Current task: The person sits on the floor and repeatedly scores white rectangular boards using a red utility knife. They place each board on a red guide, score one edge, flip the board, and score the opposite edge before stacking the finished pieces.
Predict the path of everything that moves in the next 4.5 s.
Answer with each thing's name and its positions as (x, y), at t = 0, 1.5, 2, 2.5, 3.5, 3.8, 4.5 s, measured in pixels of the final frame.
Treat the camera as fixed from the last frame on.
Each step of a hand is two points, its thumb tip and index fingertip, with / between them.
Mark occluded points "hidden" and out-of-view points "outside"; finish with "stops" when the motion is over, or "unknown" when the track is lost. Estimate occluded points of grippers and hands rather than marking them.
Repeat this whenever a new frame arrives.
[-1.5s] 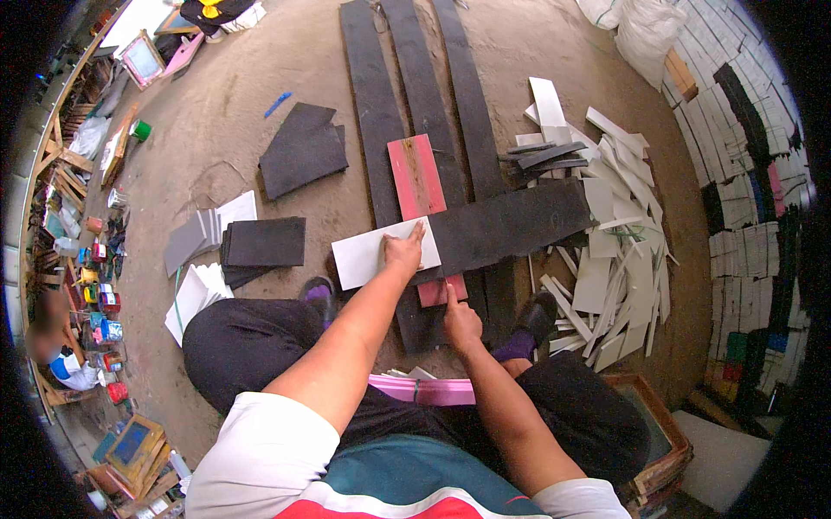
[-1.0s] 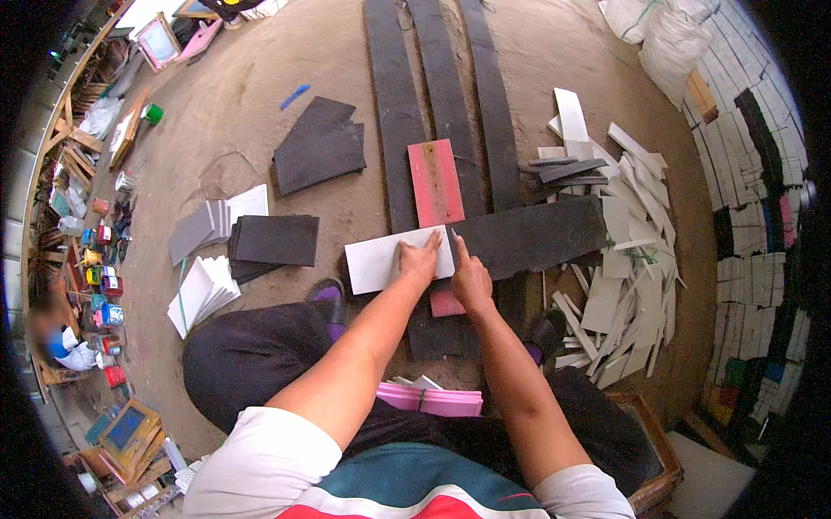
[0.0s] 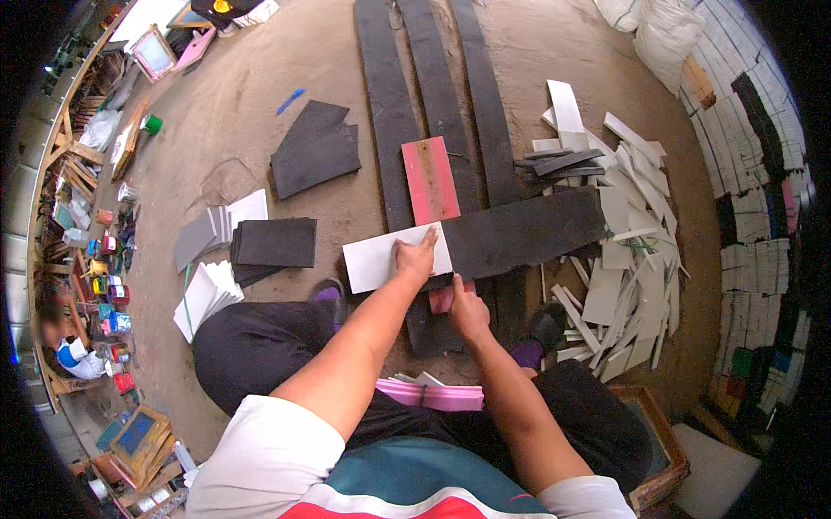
red utility knife: (456, 279) (442, 246) (458, 283) (462, 276) (443, 230) (441, 231) (458, 286)
right hand: (457, 300)/(460, 272) (443, 258)/(449, 240) (460, 306)/(462, 280) (471, 302)/(468, 276) (447, 249)/(449, 225) (442, 245)/(447, 228) (461, 307)/(464, 283)

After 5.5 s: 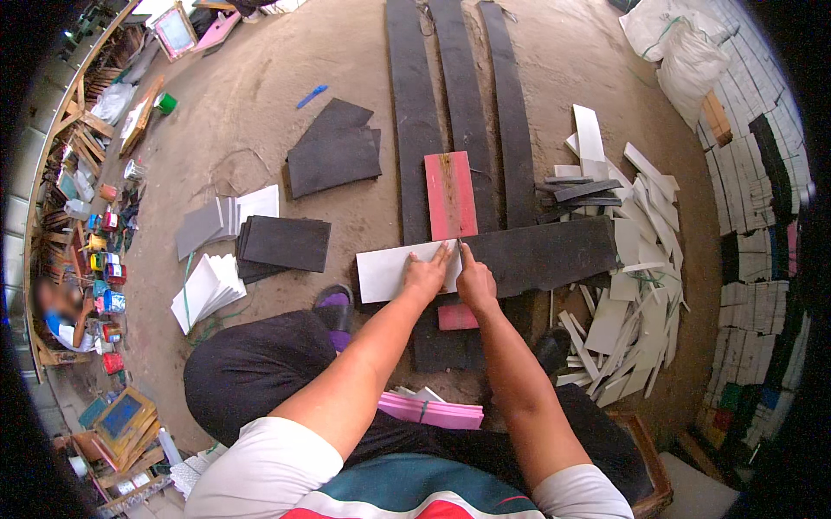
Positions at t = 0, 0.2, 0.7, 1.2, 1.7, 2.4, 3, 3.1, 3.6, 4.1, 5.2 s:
white rectangular template board: (408, 271) (408, 266) (408, 266) (407, 264) (405, 263) (406, 262) (397, 277) (396, 277) (393, 271) (445, 255) (485, 225)
red utility knife: (461, 247) (460, 242) (461, 241) (457, 242) (461, 282) (482, 307) (471, 259) (469, 255) (461, 252) (512, 253) (531, 267)
black foam rectangle: hidden hidden hidden hidden hidden hidden (410, 312) (409, 312) (407, 307) (436, 296) (355, 154)
left hand: (438, 280)/(447, 247) (435, 267)/(446, 244) (435, 267)/(445, 243) (432, 264)/(445, 242) (436, 282)/(443, 240) (438, 283)/(436, 225) (431, 293)/(432, 244) (433, 292)/(433, 246) (436, 261)/(431, 234) (397, 221)/(373, 214) (328, 189)/(340, 193)
right hand: (465, 270)/(466, 243) (462, 266)/(465, 239) (463, 265)/(465, 239) (457, 255)/(462, 238) (462, 302)/(467, 278) (485, 322)/(489, 305) (462, 271)/(479, 247) (461, 268)/(478, 243) (440, 264)/(450, 258) (489, 263)/(493, 263) (512, 264)/(516, 264)

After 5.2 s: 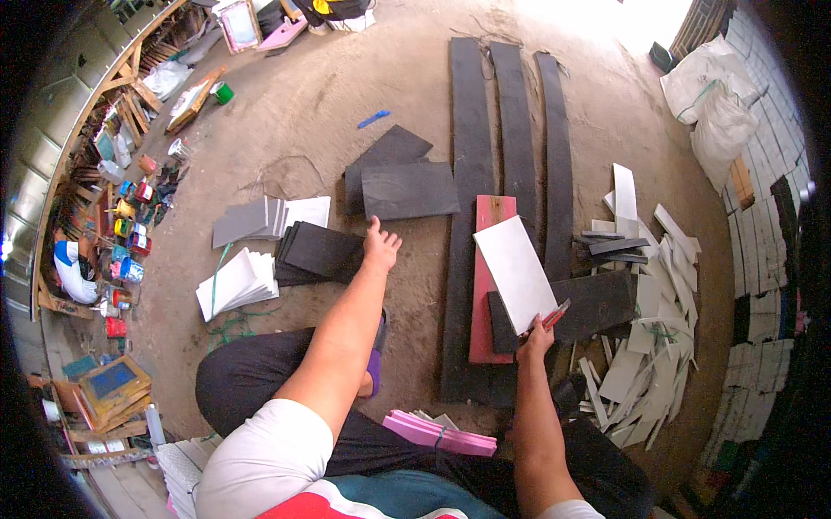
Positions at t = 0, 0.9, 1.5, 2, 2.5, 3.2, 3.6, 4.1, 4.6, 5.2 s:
white rectangular template board: (515, 274) (535, 306) (516, 303) (511, 297) (526, 301) (474, 312) (472, 310) (469, 308) (472, 307) (438, 305)
red utility knife: (553, 317) (565, 348) (558, 334) (553, 335) (584, 316) (528, 308) (523, 305) (520, 302) (521, 300) (487, 304)
black foam strip: (571, 306) (591, 307) (590, 299) (584, 301) (514, 338) (497, 305) (500, 313) (504, 315) (503, 316) (482, 310)
left hand: (375, 219)/(384, 224) (511, 316)/(503, 318) (495, 312)/(500, 319) (511, 310)/(523, 316) (452, 307)/(448, 292) (425, 305)/(418, 297) (420, 300)/(416, 292) (429, 300)/(423, 296) (431, 304)/(423, 291) (395, 306)/(388, 295)
right hand: (536, 313)/(539, 313) (557, 341)/(560, 340) (533, 324)/(534, 325) (536, 337)/(533, 335) (564, 320)/(563, 322) (518, 313)/(519, 304) (514, 310)/(526, 295) (512, 310)/(524, 293) (516, 310)/(525, 291) (485, 314)/(495, 297)

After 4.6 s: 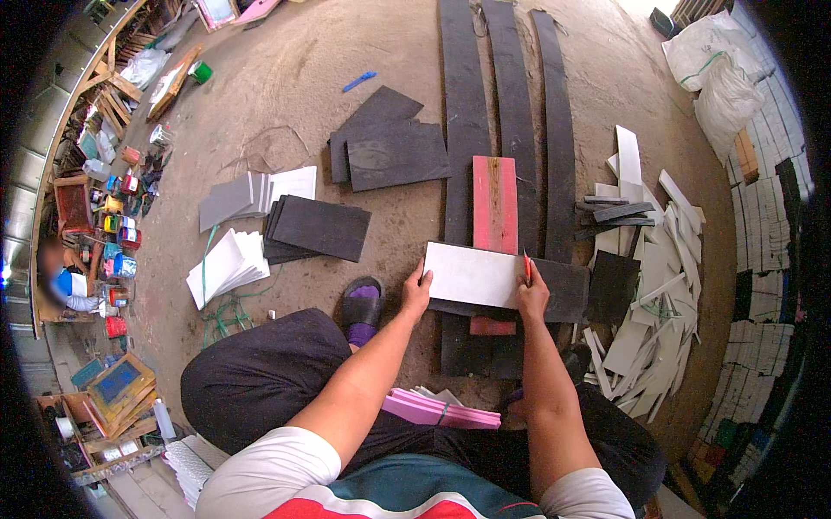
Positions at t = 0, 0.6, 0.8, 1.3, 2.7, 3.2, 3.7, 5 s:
white rectangular template board: (475, 275) (440, 273) stops
red utility knife: (527, 267) (491, 271) (489, 274) (491, 277) (494, 260) (491, 265) (494, 314) (493, 258)
black foam strip: (509, 287) (487, 280) (485, 279) (532, 279) stops
left hand: (432, 272)/(423, 258) (394, 275)/(386, 263) (391, 277)/(384, 266) (439, 269)/(432, 245) (474, 267)/(480, 248) stops
right hand: (522, 278)/(531, 258) (489, 282)/(499, 264) (487, 292)/(496, 268) (490, 292)/(497, 271) (496, 282)/(498, 259) (493, 288)/(496, 263) (488, 343)/(497, 312) (495, 284)/(497, 259)

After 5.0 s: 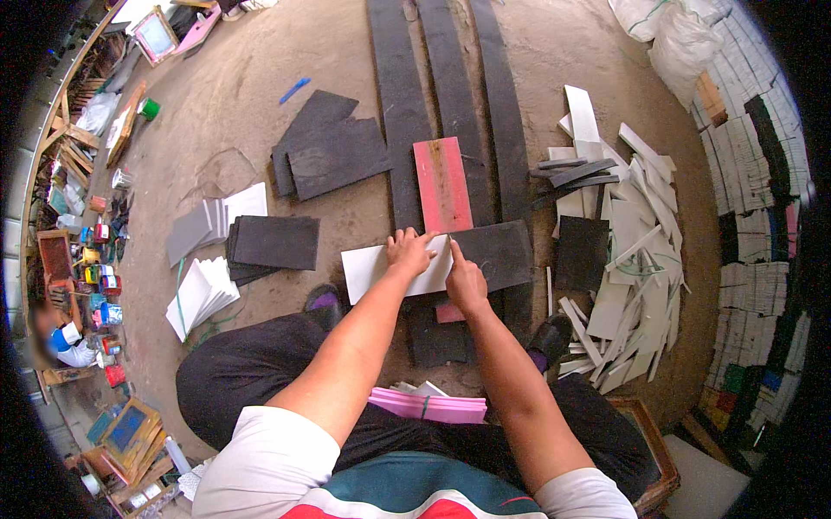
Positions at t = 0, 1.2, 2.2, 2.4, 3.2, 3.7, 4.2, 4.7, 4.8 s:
red utility knife: (452, 243) (466, 300) (450, 241) (455, 253) (472, 298) (454, 242) (450, 238) (455, 275) (458, 287)
right hand: (457, 269)/(455, 242) (475, 316)/(470, 298) (458, 263)/(455, 238) (459, 271)/(458, 250) (476, 325)/(475, 298) (460, 264)/(458, 239) (456, 260)/(454, 236) (450, 300)/(462, 276) (452, 311)/(464, 286)

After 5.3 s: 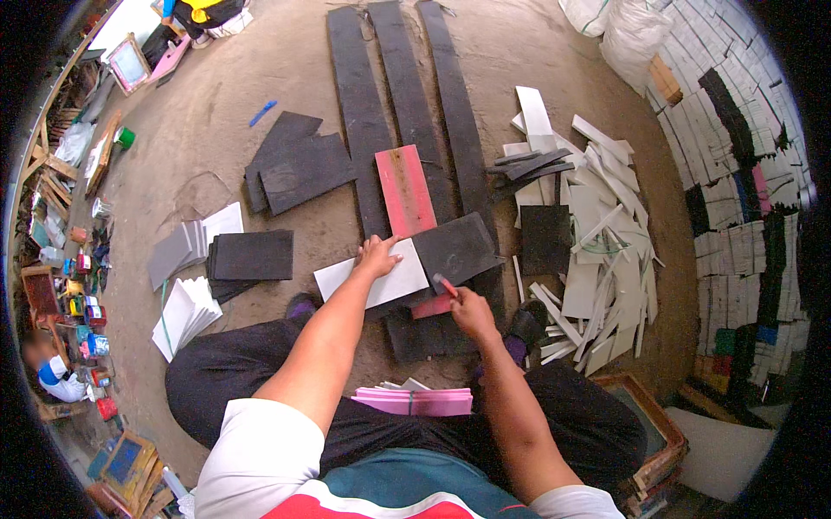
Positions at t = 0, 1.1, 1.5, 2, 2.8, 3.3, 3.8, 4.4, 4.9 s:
white rectangular template board: (371, 278) (367, 290) (371, 285) (380, 293) (409, 283) (426, 264) (431, 288) (428, 265) (437, 286)
red utility knife: (448, 287) (418, 264) (427, 284) (485, 286) (464, 270) (484, 252) (483, 236) (498, 242) (497, 242)
black foam strip: (456, 250) (456, 250) (456, 250) (471, 264) (586, 235) stops
black foam rectangle: hidden (380, 319) (390, 315) (401, 318) (418, 287) (432, 268) (429, 253) (428, 235) (440, 252)
left hand: (400, 258)/(399, 239) (403, 274)/(404, 255) (401, 270)/(403, 250) (406, 269)/(401, 250) (389, 248)/(381, 247) (414, 280)/(403, 258) (409, 288)/(415, 250) (372, 236)/(373, 222) (398, 268)/(394, 261)
right hand: (455, 299)/(454, 289) (421, 280)/(422, 261) (435, 305)/(438, 286) (467, 287)/(474, 294) (445, 275)/(452, 281) (463, 259)/(469, 259) (466, 260)/(475, 246) (472, 256)/(482, 245) (476, 264)/(486, 249)

